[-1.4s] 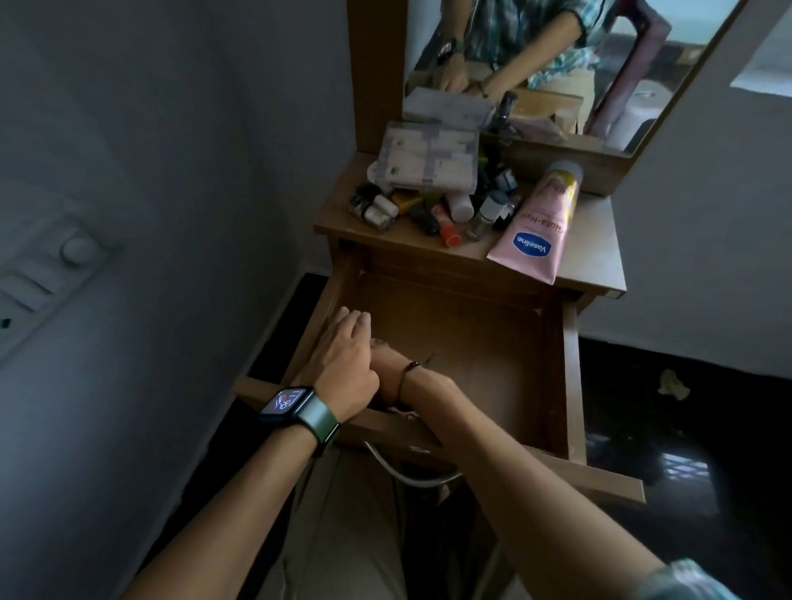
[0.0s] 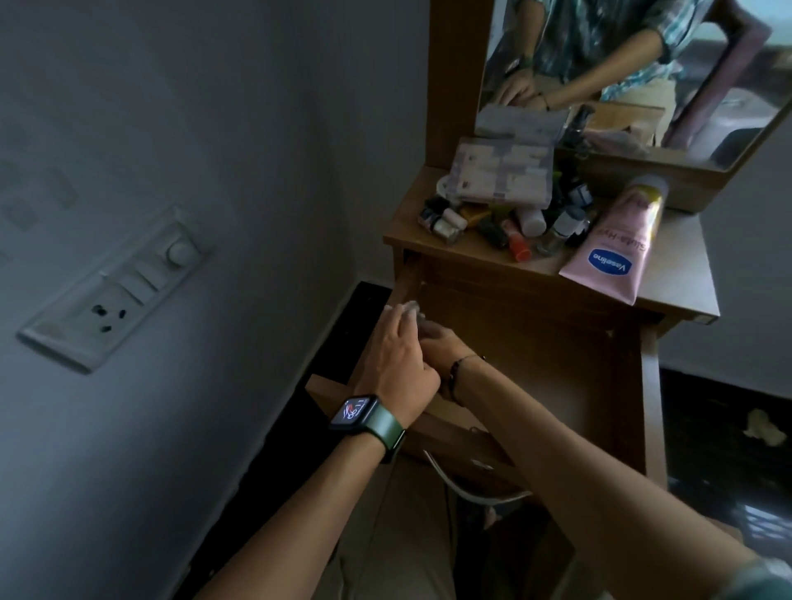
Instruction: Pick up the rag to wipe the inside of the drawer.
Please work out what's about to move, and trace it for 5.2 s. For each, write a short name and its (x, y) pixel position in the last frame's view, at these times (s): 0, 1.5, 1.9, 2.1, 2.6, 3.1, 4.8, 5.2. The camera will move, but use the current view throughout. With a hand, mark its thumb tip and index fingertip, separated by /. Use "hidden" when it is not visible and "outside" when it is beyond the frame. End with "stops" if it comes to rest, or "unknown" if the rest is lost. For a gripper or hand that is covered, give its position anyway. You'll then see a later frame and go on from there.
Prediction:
checkered rag: (413, 312) hidden hidden (432, 396) (436, 399) (563, 448) (587, 399) (587, 423)
left hand: (413, 356)/(412, 295) (405, 315)/(395, 300) (397, 307)/(392, 299) (387, 307)/(387, 302) (396, 311)/(404, 311) (394, 319)/(403, 313) (412, 372)/(416, 391) (411, 368)/(415, 385)
right hand: (399, 343)/(396, 322) (393, 342)/(395, 353) (382, 354)/(383, 364) (402, 371)/(398, 370) (397, 363)/(384, 367) (535, 432)/(534, 451) (600, 404)/(583, 379) (603, 441)/(606, 435)

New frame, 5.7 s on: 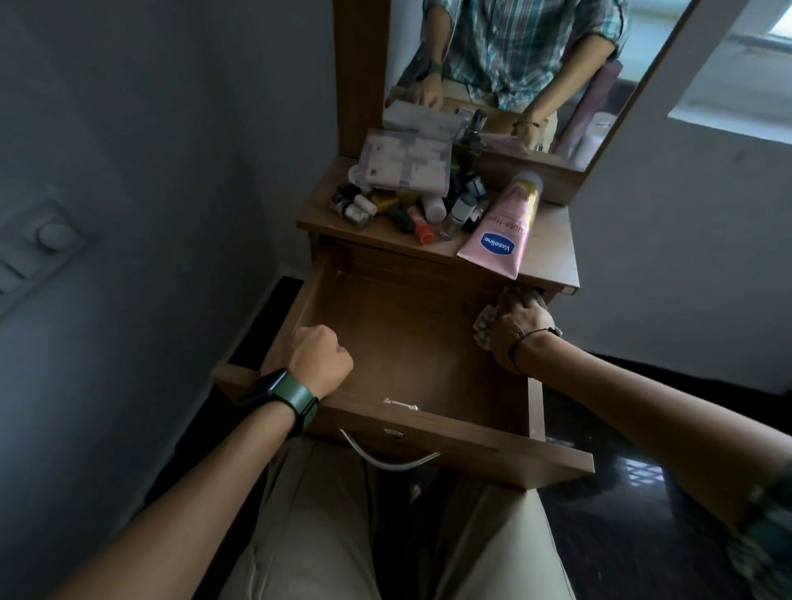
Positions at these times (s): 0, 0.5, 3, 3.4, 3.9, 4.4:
checkered rag: (493, 324) (486, 388) (385, 270) (456, 289) (368, 260) (439, 279)
left hand: (329, 345)/(329, 362) (334, 343)/(330, 363) (341, 347)/(332, 365) (342, 345)/(337, 363) (346, 341)/(341, 350) (339, 345)/(340, 359)
right hand: (494, 336)/(500, 301) (486, 407)/(512, 399) (390, 266)/(403, 258) (479, 297)/(491, 287) (347, 272)/(345, 257) (445, 276)/(450, 273)

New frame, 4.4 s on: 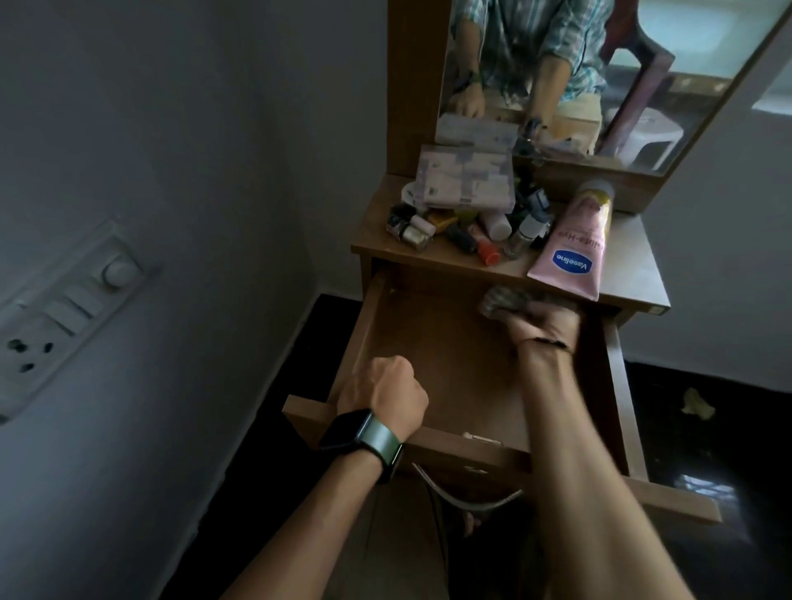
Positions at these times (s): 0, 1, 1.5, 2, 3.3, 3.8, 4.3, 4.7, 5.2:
checkered rag: (509, 303) (426, 282) (383, 343) (391, 302) (431, 309) (527, 406) (441, 419) (434, 387) (611, 280)
left hand: (404, 378)/(404, 392) (399, 373)/(400, 381) (394, 371)/(387, 360) (394, 364)/(387, 336) (390, 367)/(390, 337) (394, 371)/(392, 348) (394, 374)/(388, 350) (401, 363)/(399, 341) (659, 293)/(667, 295)
right hand: (517, 300)/(520, 295) (401, 263)/(446, 289) (384, 363)/(374, 343) (384, 318)/(386, 292) (419, 317)/(421, 292) (529, 416)/(528, 370) (399, 377)/(394, 372) (426, 382)/(409, 371) (596, 334)/(650, 255)

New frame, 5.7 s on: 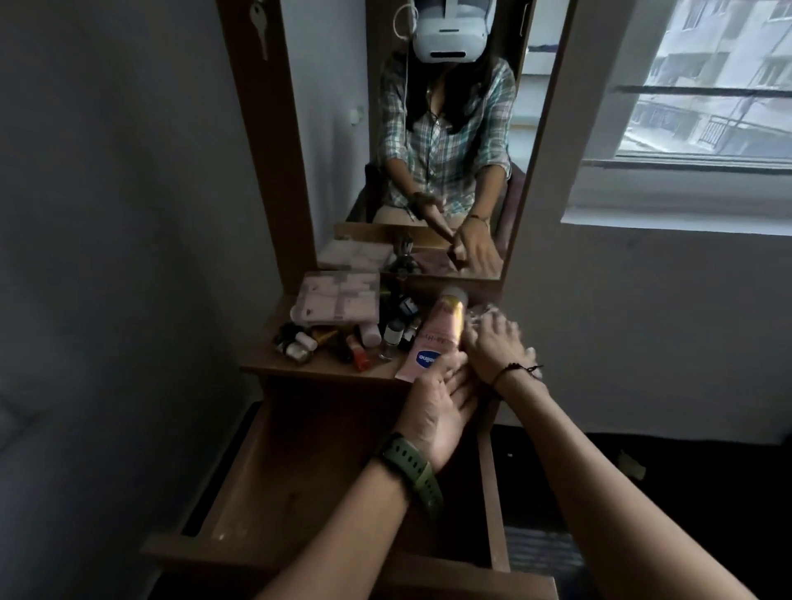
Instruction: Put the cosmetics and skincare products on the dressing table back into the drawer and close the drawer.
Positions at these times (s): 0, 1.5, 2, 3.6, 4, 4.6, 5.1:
checkered rag: (488, 322) (477, 337) stops
pink Vaseline lotion tube: (436, 336) (410, 410) (282, 455) (271, 449) stops
clear plastic compartment box: (338, 298) (338, 298) (338, 298) (336, 296) (333, 295) (297, 392) (360, 448)
left hand: (468, 353)/(485, 350) (383, 448)/(386, 435) (280, 490)/(270, 474) (295, 297)/(290, 299) (303, 307)/(305, 304) (258, 433)/(246, 394) (328, 468)/(318, 436)
right hand: (470, 327)/(487, 309) (422, 457)/(423, 412) (304, 497)/(310, 461) unknown

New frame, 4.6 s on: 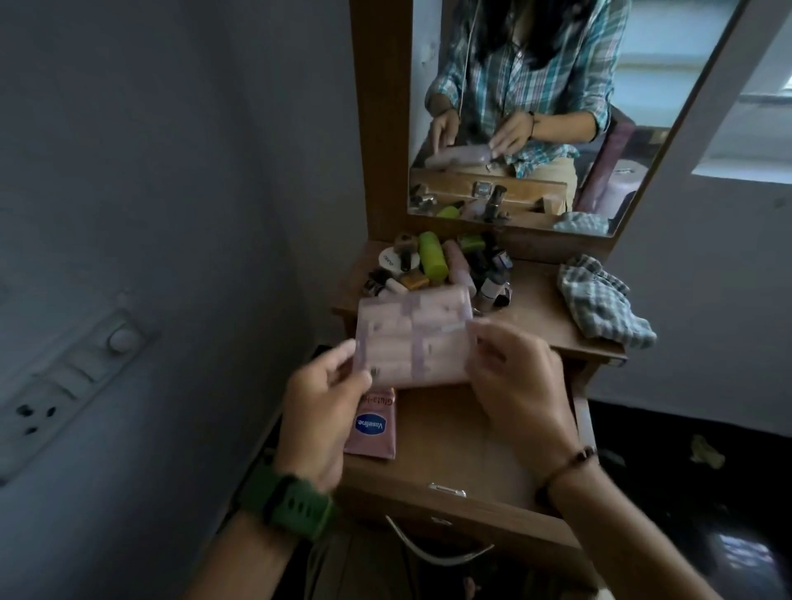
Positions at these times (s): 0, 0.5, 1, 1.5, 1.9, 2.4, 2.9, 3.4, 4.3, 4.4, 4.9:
clear plastic compartment box: (415, 336) (455, 400) (449, 384) (437, 384) (448, 384) stops
small red-orange tube: (451, 304) (451, 304) (451, 304) (451, 304) (451, 304) (451, 304) (451, 304) (459, 315) (506, 399) (511, 383) (498, 379)
clear bottle with white label and dark cap: (489, 292) (489, 292) (489, 292) (489, 292) (489, 292) (489, 292) (489, 292) (490, 289) (547, 386) (547, 386) (554, 384)
left hand: (367, 373)/(352, 334) (419, 415)/(406, 383) (431, 411)/(427, 395) (434, 415)/(428, 402) (439, 400)/(436, 384) (430, 394)/(425, 384) (447, 326)/(463, 298) (432, 315)/(462, 305) (512, 397)/(520, 386) (514, 401)/(522, 390) (514, 391)/(509, 388)
right hand: (473, 349)/(451, 334) (493, 422)/(492, 400) (486, 413)/(471, 404) (470, 412)/(456, 387) (475, 408)/(460, 388) (475, 410)/(460, 387) (505, 304)/(514, 278) (477, 284)/(493, 274) (539, 385)/(544, 378) (540, 387)/(544, 380) (547, 381)/(554, 373)

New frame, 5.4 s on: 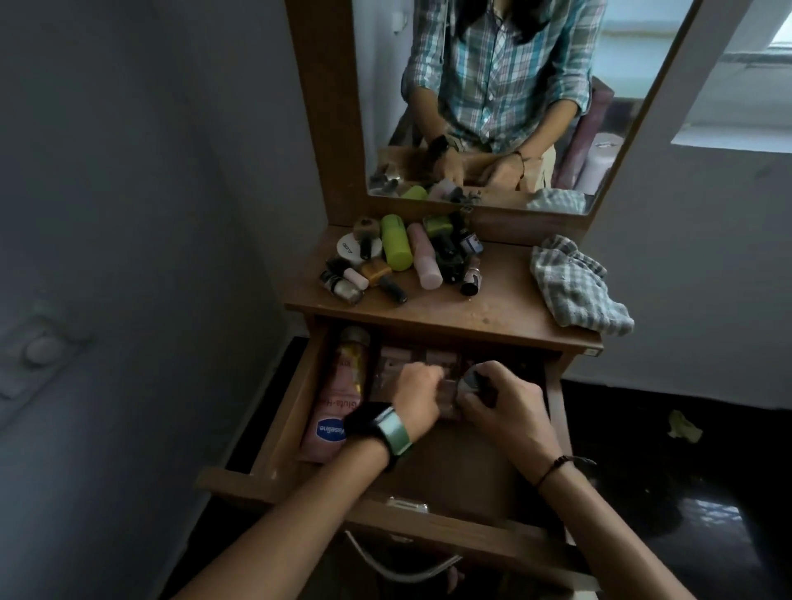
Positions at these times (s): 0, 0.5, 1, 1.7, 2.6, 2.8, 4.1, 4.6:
clear bottle with white label and dark cap: (473, 386) (376, 403) stops
small dark bottle with metallic cap: (471, 277) (471, 277) (471, 277) (484, 290) (439, 414) (438, 416) (422, 417) (425, 413)
small glass bottle with silver cap: (342, 288) (342, 288) (342, 288) (347, 290) (394, 389) (415, 410) (403, 414) (404, 413)
left hand: (436, 388)/(441, 378) (343, 389)/(359, 382) (351, 350)/(368, 350) (333, 285)/(348, 263) (402, 402)/(408, 376) (416, 415)/(418, 391) (401, 414)/(408, 388) (413, 406)/(413, 372)
right hand: (459, 389)/(464, 375) (368, 408)/(370, 391) (452, 330)/(454, 332) (466, 272)/(484, 275) (426, 420)/(432, 396) (428, 424)/(434, 398) (418, 417)/(422, 395) (421, 427)/(424, 386)

